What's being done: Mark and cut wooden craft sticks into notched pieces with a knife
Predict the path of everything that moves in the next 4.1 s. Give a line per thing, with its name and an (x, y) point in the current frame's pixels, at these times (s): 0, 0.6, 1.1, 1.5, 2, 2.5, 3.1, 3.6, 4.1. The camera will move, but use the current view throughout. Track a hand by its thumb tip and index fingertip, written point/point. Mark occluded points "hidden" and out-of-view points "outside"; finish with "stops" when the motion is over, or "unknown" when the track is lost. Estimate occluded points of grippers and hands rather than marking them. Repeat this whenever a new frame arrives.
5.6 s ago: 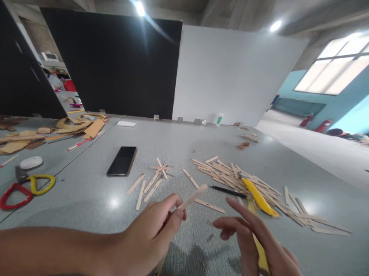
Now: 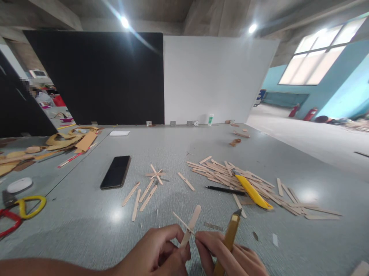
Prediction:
slim yellow craft knife: hidden hidden hidden hidden (226, 210) (206, 208) (193, 229) (231, 194) (224, 192)
black pen: (226, 190) (226, 190) (226, 190) (226, 190) (226, 190) (226, 190) (226, 190) (217, 191) (208, 186)
notched wooden craft stick: (191, 225) (191, 225) (178, 240) (165, 215) (151, 222) stops
notched wooden craft stick: (186, 181) (186, 181) (186, 181) (186, 181) (186, 181) (184, 183) (182, 204) (180, 207) (177, 205)
left hand: (195, 245)/(188, 259) (198, 250)/(190, 257) (187, 217)/(180, 234) (172, 195)/(169, 209) (151, 170)/(151, 169) (161, 185)/(160, 179) (180, 221)/(186, 218) (171, 206)/(180, 206) (160, 180)/(163, 180)

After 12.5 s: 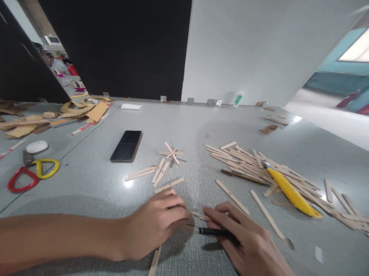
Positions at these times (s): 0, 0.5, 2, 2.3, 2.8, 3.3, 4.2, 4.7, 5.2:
black pen: (218, 233) (221, 230) (233, 262) (237, 268) (234, 270) (239, 269) (284, 240) (217, 218) (248, 221)
notched wooden craft stick: (199, 215) (198, 217) (200, 230) stops
plain wooden craft stick: (191, 228) (192, 228) (202, 237) stops
left hand: (188, 219)/(196, 219) (186, 213)/(194, 217) (191, 227)/(192, 227) (186, 239)/(191, 237) (185, 236)/(186, 238) (186, 240)/(193, 237) (193, 274)/(197, 251) (202, 262)/(201, 244) (193, 247)/(190, 243)
right hand: (226, 231)/(202, 211) (226, 228)/(206, 223) (229, 233)/(212, 227) (230, 240)/(211, 231) (223, 240)/(206, 235) (232, 237)/(212, 222) (226, 215)/(225, 227) (229, 203)/(213, 188) (216, 216)/(209, 222)

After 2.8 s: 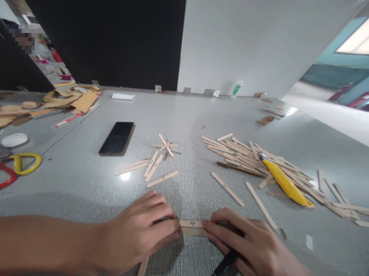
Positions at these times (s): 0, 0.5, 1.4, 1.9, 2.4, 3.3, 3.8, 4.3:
black pen: (227, 262) (233, 262) (282, 233) (212, 214) (245, 216) (230, 239) (229, 241) hidden
left hand: (178, 231)/(179, 232) (179, 235)/(186, 231) (185, 270)/(190, 245) (194, 260)/(194, 239) (186, 243)/(182, 239) (172, 242)/(189, 240) (172, 242)/(187, 243) (178, 238)/(192, 237)
right hand: (217, 232)/(200, 228) (227, 229)/(207, 215) (222, 208)/(220, 219) (225, 197)/(209, 181) (211, 210)/(203, 217) (214, 235)/(204, 226) (215, 236)/(205, 234) unknown

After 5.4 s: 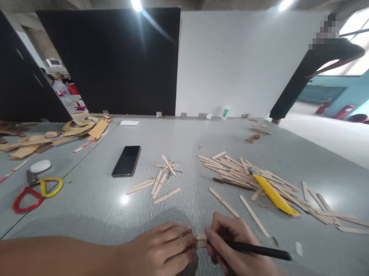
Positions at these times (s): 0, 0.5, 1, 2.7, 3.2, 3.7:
black pen: (251, 248) (255, 249) (260, 251) hidden hidden (254, 249)

